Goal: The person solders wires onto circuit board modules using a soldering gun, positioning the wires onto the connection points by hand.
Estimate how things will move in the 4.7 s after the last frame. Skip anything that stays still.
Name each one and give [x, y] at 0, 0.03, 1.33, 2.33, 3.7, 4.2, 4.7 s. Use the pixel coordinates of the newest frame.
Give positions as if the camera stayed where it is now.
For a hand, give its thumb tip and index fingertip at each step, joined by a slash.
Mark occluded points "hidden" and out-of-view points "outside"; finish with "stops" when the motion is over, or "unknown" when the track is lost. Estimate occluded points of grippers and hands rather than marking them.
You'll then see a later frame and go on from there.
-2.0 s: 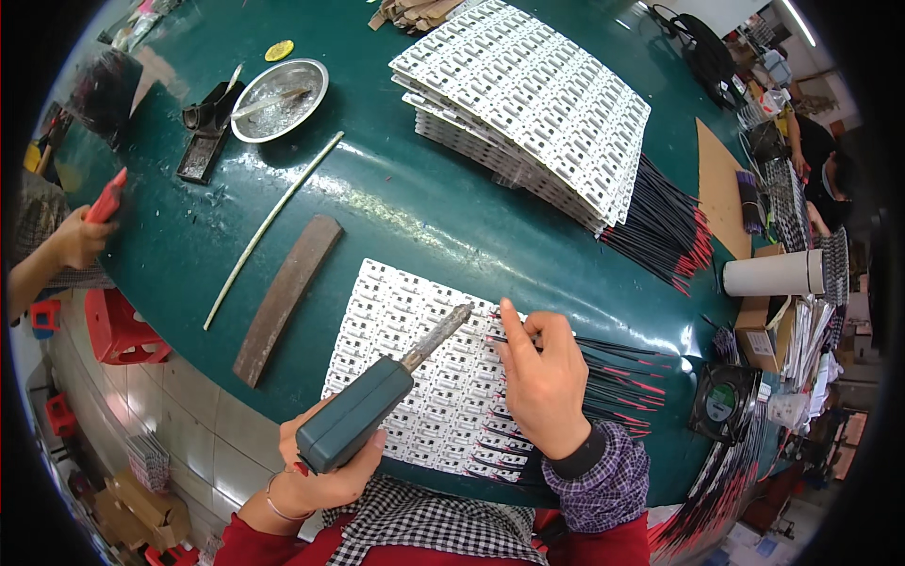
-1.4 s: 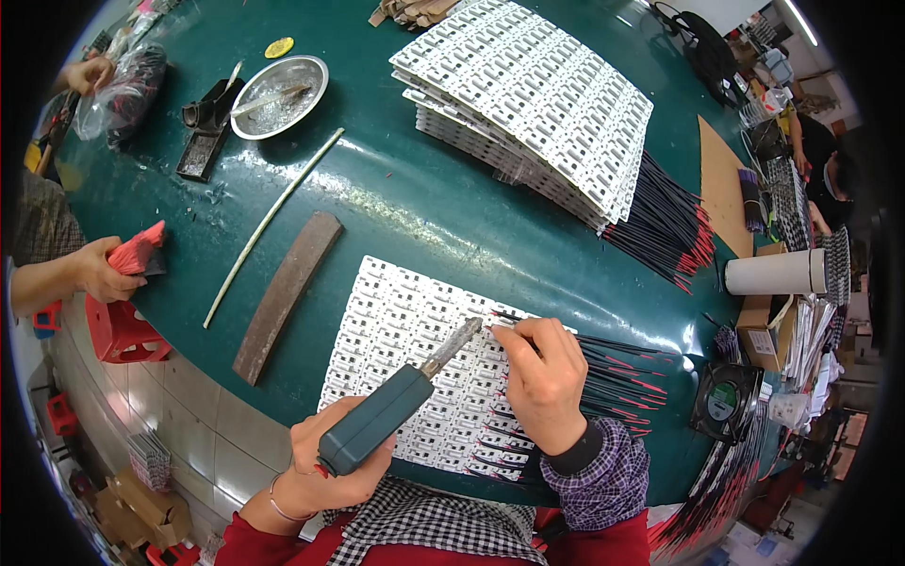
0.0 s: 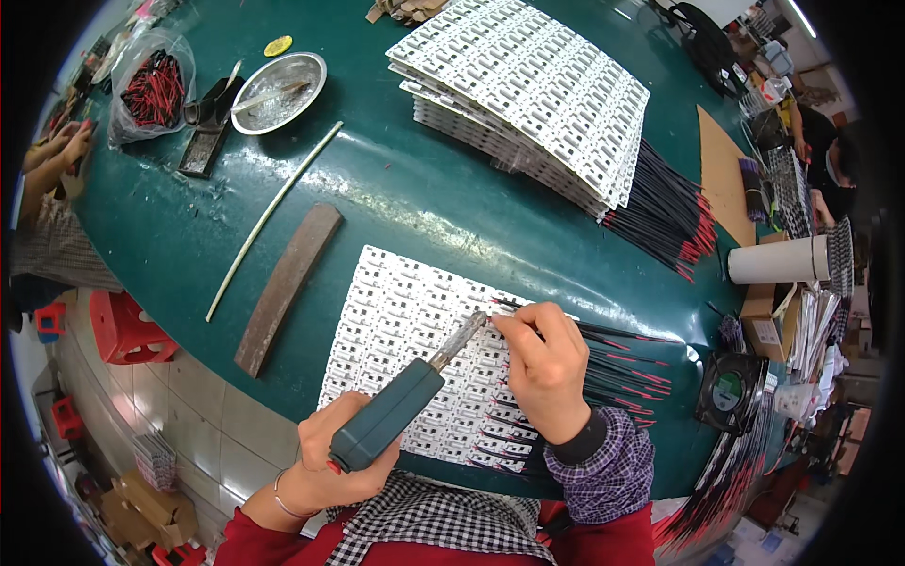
dark green soldering gun: [392, 410] [391, 411] [346, 406] [368, 392] [371, 416] [385, 423] [377, 432]
bunch of black wires with red tips: hidden hidden hidden [687, 286] [568, 362] stops
left hand: [393, 433]/[389, 418] [392, 433]/[387, 419] [373, 434]/[366, 412] [389, 426]/[378, 405] [380, 445]/[374, 420] [389, 448]/[386, 429] [384, 450]/[378, 436]
right hand: [514, 340]/[501, 320] [514, 340]/[501, 320] [593, 306]/[583, 284] [601, 282]/[602, 272] [504, 368]/[494, 335] stops

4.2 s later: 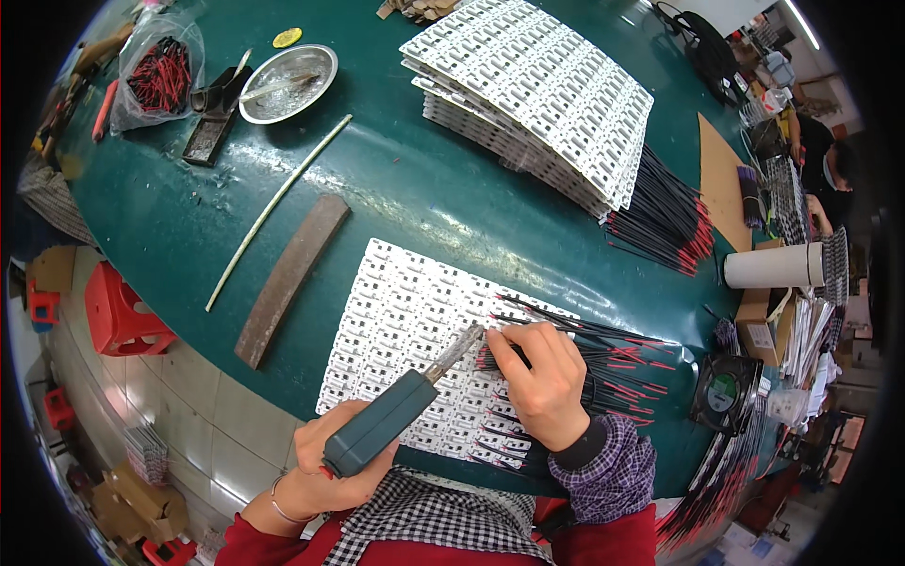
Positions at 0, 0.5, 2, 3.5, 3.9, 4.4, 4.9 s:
dark green soldering gun: [386, 417] [377, 426] [362, 426] [380, 439] [359, 443] [362, 443] [375, 447]
bunch of black wires with red tips: [566, 359] [564, 360] [560, 378] [559, 376] [557, 379] [550, 393] [550, 395]
left hand: [389, 443]/[386, 423] [385, 445]/[379, 430] [373, 456]/[368, 430] [381, 460]/[377, 441] [374, 465]/[370, 448] [371, 467]/[368, 442] [377, 467]/[376, 447]
right hand: [504, 363]/[498, 334] [503, 362]/[497, 333] [504, 373]/[493, 334] [501, 375]/[494, 353] [500, 378]/[494, 354] [503, 386]/[488, 346] [498, 391]/[490, 362]

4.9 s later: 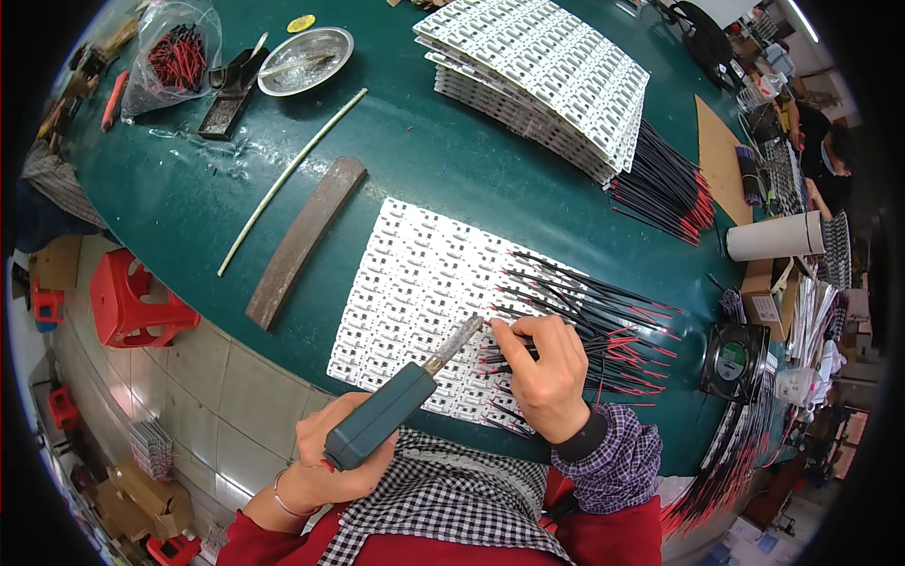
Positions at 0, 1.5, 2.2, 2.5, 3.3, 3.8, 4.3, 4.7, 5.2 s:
dark green soldering gun: [386, 412] [379, 416] [371, 418] [365, 421] [387, 410] [390, 410] [370, 417] [378, 422] [385, 427]
bunch of black wires with red tips: [563, 354] [562, 353] [561, 353] [565, 369] [563, 367] [560, 368] [561, 376] stops
right hand: [511, 352]/[502, 321] [517, 353]/[500, 324] [509, 355]/[499, 326] [516, 369]/[502, 325] [506, 356]/[499, 327] [503, 349]/[498, 326] [507, 359]/[498, 322] [502, 372]/[493, 345] [503, 367]/[495, 341]

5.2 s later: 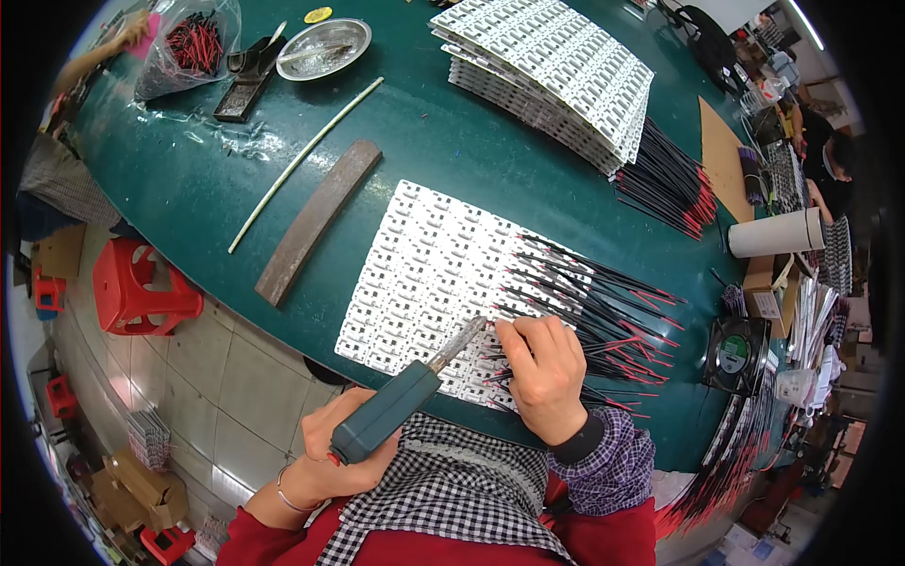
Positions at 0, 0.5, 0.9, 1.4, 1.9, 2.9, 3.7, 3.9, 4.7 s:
dark green soldering gun: [390, 409] [381, 411] [388, 413] [363, 408] [370, 418] [383, 425] [381, 425] [377, 424] [365, 431]
bunch of black wires with red tips: [563, 361] [565, 357] [566, 352] [568, 358] [562, 368] [562, 368] [564, 363] [562, 365] [555, 380]
left hand: [393, 430]/[390, 407] [387, 429]/[383, 412] [390, 433]/[384, 414] [379, 437]/[376, 409] [380, 443]/[376, 416] [388, 444]/[384, 426] [386, 443]/[382, 427] [384, 445]/[379, 430] [377, 454]/[371, 432]
right hand: [510, 351]/[504, 324] [515, 348]/[505, 323] [524, 345]/[506, 324] [512, 359]/[502, 322] [511, 362]/[496, 319] [507, 370]/[500, 343] [518, 359]/[500, 342] [517, 360]/[499, 344] [508, 376]/[493, 354]

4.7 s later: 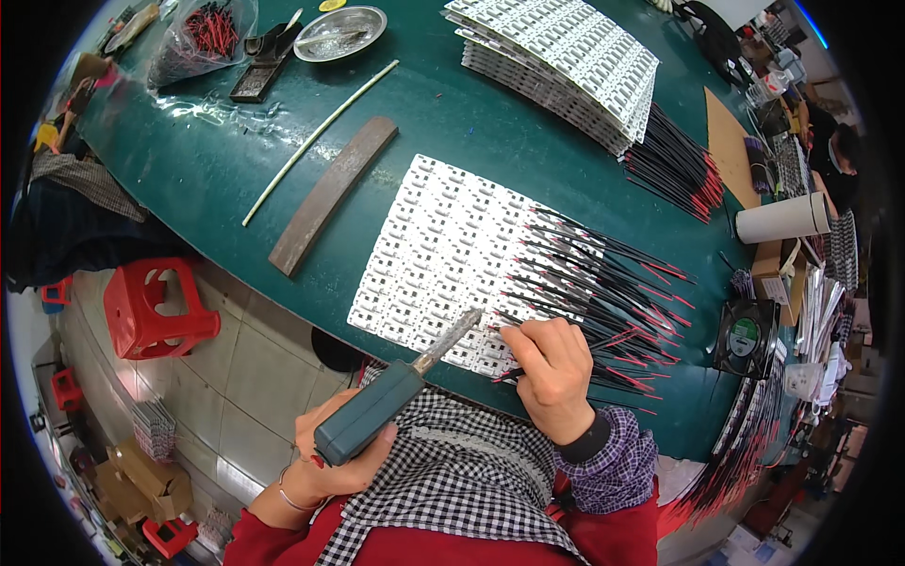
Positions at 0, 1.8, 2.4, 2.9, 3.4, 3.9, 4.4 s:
dark green soldering gun: [375, 408] [388, 414] [383, 417] [415, 410] [399, 404] [364, 416] [376, 423]
bunch of black wires with red tips: [568, 355] [569, 351] [568, 350] [583, 342] [589, 346] [569, 358] [567, 364]
left hand: [387, 432]/[382, 407] [388, 435]/[383, 411] [388, 435]/[383, 418] [410, 438]/[398, 417] [411, 438]/[389, 400] [382, 444]/[376, 417] [386, 450]/[378, 426]
right hand: [521, 351]/[507, 327] [521, 347]/[508, 327] [527, 344]/[509, 328] [540, 353]/[519, 333] [540, 362]/[534, 321] [512, 354]/[500, 331] [515, 365]/[496, 346]

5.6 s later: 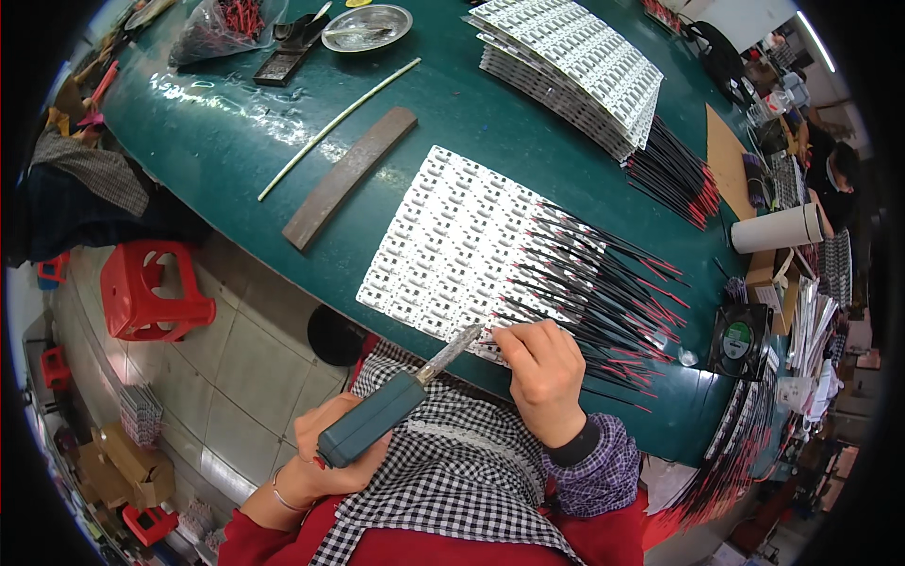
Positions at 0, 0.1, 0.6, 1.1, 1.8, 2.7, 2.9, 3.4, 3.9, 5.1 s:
dark green soldering gun: [376, 415] [377, 412] [425, 403] [408, 404] [379, 417] [382, 421] [384, 421] [379, 424] [369, 425] [429, 308]
bunch of black wires with red tips: [566, 352] [564, 349] [574, 349] [583, 355] [565, 381] [565, 380] [565, 380] [564, 377] [562, 378] hidden
left hand: [386, 432]/[379, 416] [384, 432]/[379, 414] [410, 444]/[405, 416] [408, 437]/[391, 399] [385, 444]/[380, 424] [386, 439]/[382, 418] [387, 441]/[384, 418] [386, 442]/[378, 424] [382, 444]/[376, 429] [435, 354]/[422, 325]
right hand: [508, 351]/[501, 331] [509, 348]/[499, 329] [525, 347]/[512, 334] [535, 352]/[520, 327] [506, 360]/[497, 349] [509, 362]/[495, 349] [509, 363]/[497, 349] [503, 354]/[496, 348] [505, 357]/[494, 350] [658, 193]/[658, 181]

